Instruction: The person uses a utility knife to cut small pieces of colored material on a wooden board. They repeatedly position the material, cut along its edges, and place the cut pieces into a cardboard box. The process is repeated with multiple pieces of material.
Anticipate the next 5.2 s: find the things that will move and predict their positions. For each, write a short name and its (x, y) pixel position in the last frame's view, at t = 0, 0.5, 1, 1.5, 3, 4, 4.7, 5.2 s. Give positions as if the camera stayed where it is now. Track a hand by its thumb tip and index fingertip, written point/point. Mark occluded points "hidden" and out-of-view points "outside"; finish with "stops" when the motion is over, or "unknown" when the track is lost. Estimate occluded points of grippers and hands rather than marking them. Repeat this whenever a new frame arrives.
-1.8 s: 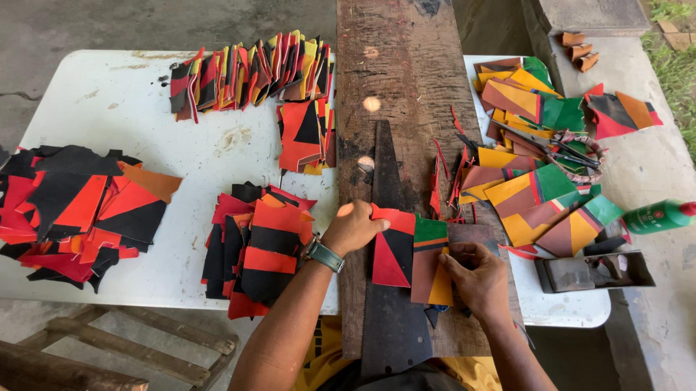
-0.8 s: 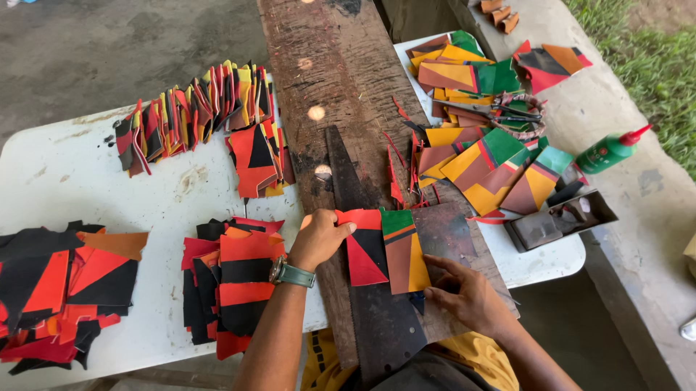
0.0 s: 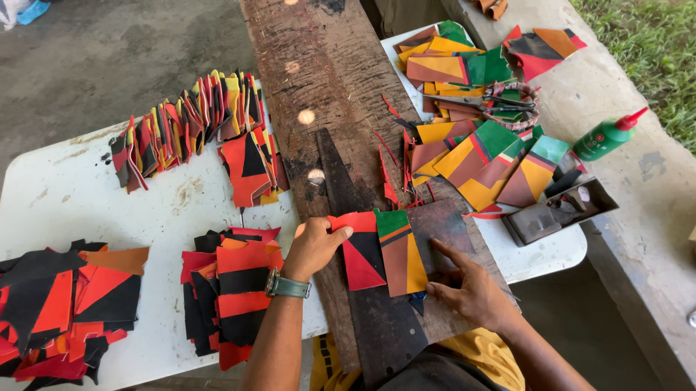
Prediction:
red and black leather piece: (360, 251) (354, 254) (344, 252) (350, 253) (385, 231) (397, 221) (375, 216) (380, 211)
brown and yellow leather piece with green top and black stripe: (400, 253) (400, 253) (392, 248) (381, 272) (407, 233) (395, 233) (440, 206) (435, 215)
left hand: (349, 228)/(331, 242) (347, 235)/(331, 240) (344, 235)/(344, 220) (350, 233)/(353, 219) (383, 214)/(380, 202) (393, 207)/(384, 190) (371, 202)/(368, 190) (366, 192)/(368, 182)
right hand: (427, 287)/(435, 239) (416, 263)/(425, 235) (402, 232)/(404, 226) (374, 245)/(370, 234) (414, 211)/(381, 209) (409, 207)/(395, 193) (431, 224)/(455, 183) (444, 210)/(440, 194)

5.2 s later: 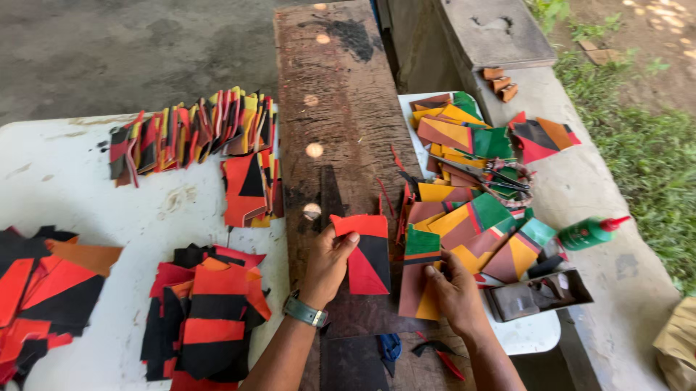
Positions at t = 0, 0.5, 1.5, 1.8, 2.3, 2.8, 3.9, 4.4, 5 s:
red and black leather piece: (367, 255) (355, 273) (348, 276) (354, 276) (345, 275) (345, 276) (344, 272) (358, 265) (354, 261)
brown and yellow leather piece with green top and black stripe: (421, 274) (404, 293) (455, 253) (484, 281) (461, 203) hidden hidden hidden hidden
brown, yellow and green leather piece with white stripe: (481, 245) (481, 245) (481, 245) (481, 245) (481, 245) (481, 245) (481, 245) (490, 233) (488, 202)
yellow, brown and green leather piece: (468, 222) (468, 222) (468, 222) (468, 222) (479, 207) (490, 194) (469, 205) (464, 195) (464, 195)
left hand: (357, 234)/(361, 225) (344, 252)/(349, 247) (335, 258)/(338, 253) (338, 259)/(343, 254) (330, 257)/(335, 250) (330, 256)/(335, 248) (329, 254)/(334, 247) (354, 257)/(352, 245) (351, 250)/(350, 241)
right hand: (428, 267)/(427, 249) (418, 286)/(417, 271) (464, 245)/(448, 204) (508, 271)/(505, 257) (496, 205)/(486, 183) (511, 205)/(516, 185) (504, 187)/(507, 168) (521, 233)/(534, 223) (529, 167)/(527, 163)

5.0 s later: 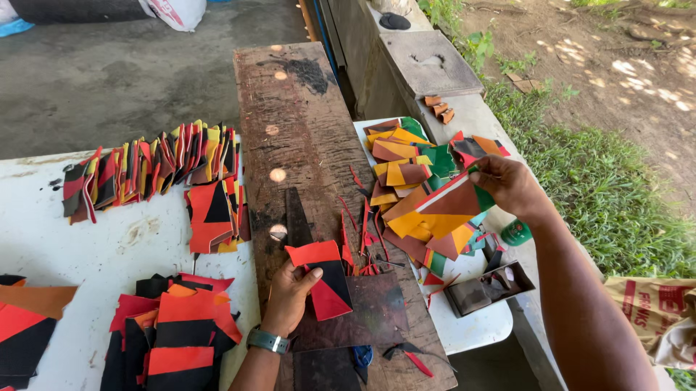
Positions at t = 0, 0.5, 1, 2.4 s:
brown, yellow and green leather piece with white stripe: (437, 209) (387, 300) (356, 327) (325, 297)
left hand: (320, 270)/(319, 260) (336, 273)/(338, 250) (336, 274)/(333, 256) (321, 270)/(314, 270)
right hand: (472, 178)/(470, 175) (398, 248)/(389, 227) (390, 240)/(349, 247) (347, 251)/(340, 240)

